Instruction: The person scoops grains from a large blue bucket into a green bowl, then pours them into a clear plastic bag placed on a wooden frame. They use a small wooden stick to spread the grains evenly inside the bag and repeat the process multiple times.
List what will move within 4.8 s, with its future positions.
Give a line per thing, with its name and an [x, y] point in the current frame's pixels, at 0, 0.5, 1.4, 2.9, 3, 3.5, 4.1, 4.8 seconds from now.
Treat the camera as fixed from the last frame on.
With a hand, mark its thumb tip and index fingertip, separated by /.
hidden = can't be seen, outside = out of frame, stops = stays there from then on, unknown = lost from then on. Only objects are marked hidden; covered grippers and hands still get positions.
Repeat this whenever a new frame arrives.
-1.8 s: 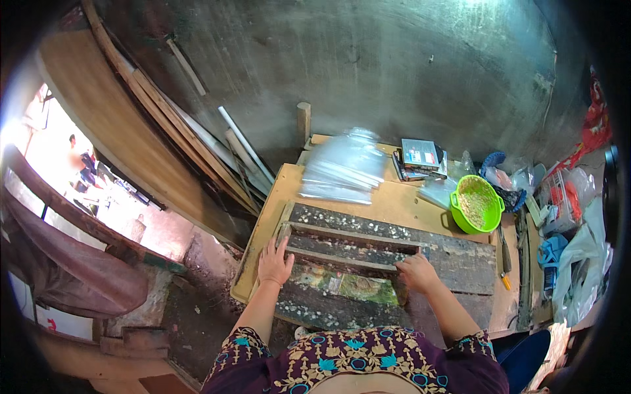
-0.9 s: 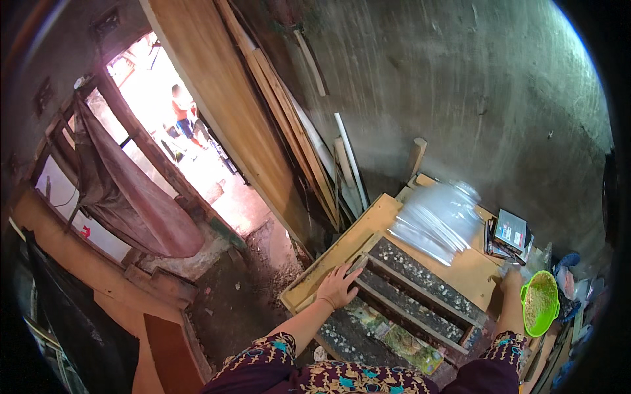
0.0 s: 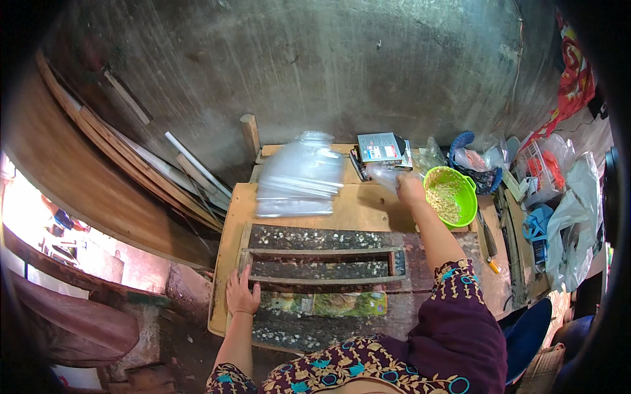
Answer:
clear plastic bag: [386, 176] [357, 144] [354, 184] [348, 224] [334, 231] [319, 259] stops
small stack of clear plastic bags: [388, 178] [363, 160] [357, 200] hidden hidden [370, 208] stops
left hand: [257, 285]/[247, 266] [256, 286]/[246, 266] [259, 284]/[248, 265] [290, 231]/[296, 230] [261, 233]/[264, 231] [250, 268]/[252, 269] [249, 269]/[253, 267] [246, 273]/[249, 257]
right hand: [400, 187]/[399, 184] [368, 186]/[365, 181] [382, 177]/[384, 176] [407, 253]/[407, 245] [421, 242]/[422, 241] [377, 300]/[375, 295] [385, 270]/[404, 255] [403, 288]/[398, 260]

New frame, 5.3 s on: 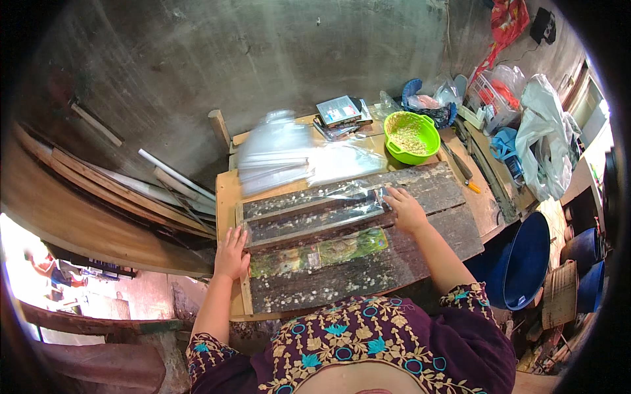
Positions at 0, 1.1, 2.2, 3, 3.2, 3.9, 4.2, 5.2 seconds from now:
green plastic bowl with handles: [411, 137] [411, 137] [411, 137] [411, 137] [411, 137] [411, 137] [411, 137] [467, 244]
small wooden stick: hidden hidden [441, 168] [456, 166] [385, 190] [381, 209] stops
left hand: [249, 254]/[246, 232] [262, 248]/[253, 239] [341, 225]/[338, 200] [349, 222]/[345, 199] [350, 221]/[347, 197] [288, 226]/[276, 214] [261, 241]/[250, 226] [343, 274]/[338, 237]
right hand: [397, 216]/[384, 199] [377, 208]/[379, 207] [451, 176]/[451, 171] [457, 169]/[457, 163] [392, 203]/[392, 194] [418, 160]/[419, 160] [424, 150]/[425, 148] [471, 277]/[477, 263]

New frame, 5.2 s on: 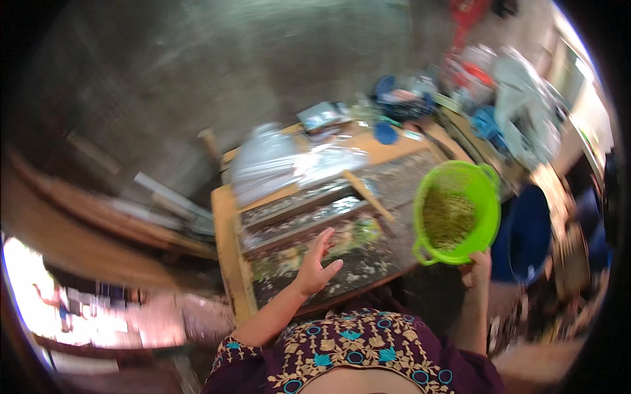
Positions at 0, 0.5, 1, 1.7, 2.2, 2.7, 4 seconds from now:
green plastic bowl with handles: [456, 214] [491, 302] [533, 333] [550, 260] [518, 245] [480, 214] [557, 231]
left hand: [341, 262]/[332, 229] [445, 306]/[452, 296] [492, 328]/[480, 309] [502, 226]/[497, 207] [504, 221]/[501, 204] [504, 223]/[501, 206] [532, 243]/[531, 237]
right hand: [471, 251]/[475, 237] [486, 325]/[488, 309] [517, 351]/[520, 347] [535, 276]/[550, 280] [503, 252]/[513, 256] [476, 228]/[476, 231] [562, 238]/[552, 235]

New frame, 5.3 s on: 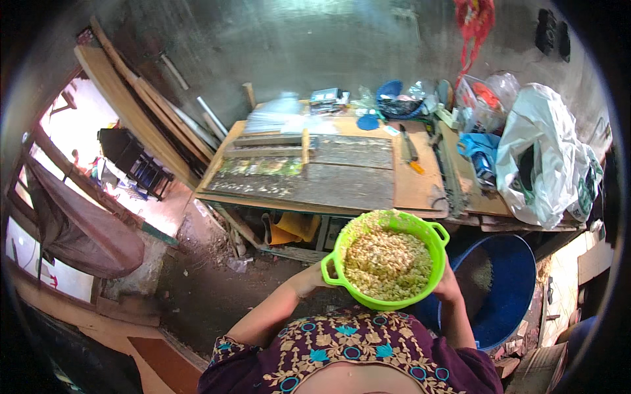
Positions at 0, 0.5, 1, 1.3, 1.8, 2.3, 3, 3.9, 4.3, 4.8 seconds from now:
green plastic bowl with handles: [387, 260] [288, 206] [274, 164] [275, 163] [275, 156] [267, 155] [241, 154] [233, 153] [239, 153] [257, 154]
left hand: [343, 288]/[353, 255] [260, 228]/[267, 204] [252, 179]/[264, 171] [254, 174]/[267, 167] [257, 163]/[270, 162] [250, 162]/[261, 162] [224, 157]/[236, 161] [216, 159]/[228, 162] [221, 156]/[233, 160] [241, 159]/[252, 161]
right hand: [421, 289]/[431, 242] [315, 219]/[343, 176] [286, 165]/[311, 146] [283, 159]/[313, 149] [278, 146]/[309, 141] [271, 144]/[300, 141] [247, 143]/[273, 142] [237, 144]/[264, 139] [246, 144]/[272, 141] [264, 143]/[292, 144]

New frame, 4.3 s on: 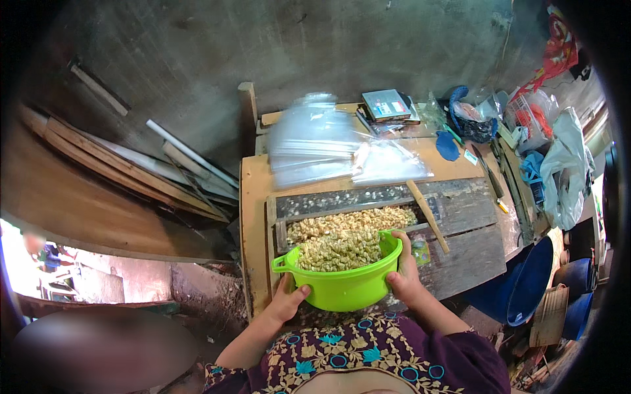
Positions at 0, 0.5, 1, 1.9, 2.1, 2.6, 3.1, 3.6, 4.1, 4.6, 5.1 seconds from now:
green plastic bowl with handles: [342, 269] [379, 262] [407, 255] [415, 248] [380, 232] [338, 269] [302, 310] [244, 245] [224, 258] [232, 247] [231, 250]
left hand: [309, 286]/[304, 262] [348, 277]/[338, 254] [377, 269]/[361, 249] [353, 258]/[355, 246] [349, 272]/[342, 240] [332, 310]/[292, 285] [292, 347]/[272, 328] [240, 278]/[216, 269] [215, 286]/[212, 277] [222, 279]/[225, 266] [221, 283]/[226, 268]
right hand: [390, 274]/[394, 232] [428, 267]/[426, 230] [456, 257]/[449, 223] [460, 272]/[462, 223] [440, 228]/[441, 195] [336, 290]/[333, 283] [285, 292]/[271, 303] [300, 173]/[284, 187] [296, 224]/[293, 219] [308, 226]/[295, 218] [295, 236]/[292, 225]

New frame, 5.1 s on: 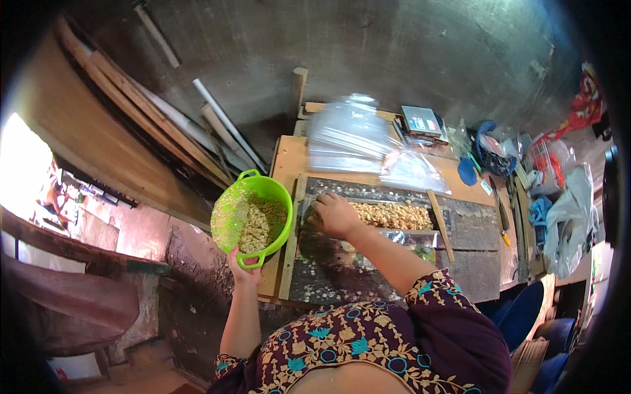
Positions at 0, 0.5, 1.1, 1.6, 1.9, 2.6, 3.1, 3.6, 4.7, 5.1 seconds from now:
right hand: [318, 216]/[317, 205] [355, 218]/[354, 211] [324, 221]/[322, 220] [332, 211]/[329, 208] [364, 195]/[357, 191] [364, 212]/[362, 204] [371, 218]/[373, 214] [405, 216]/[408, 215] [400, 212]/[395, 208] [393, 201]/[398, 191]

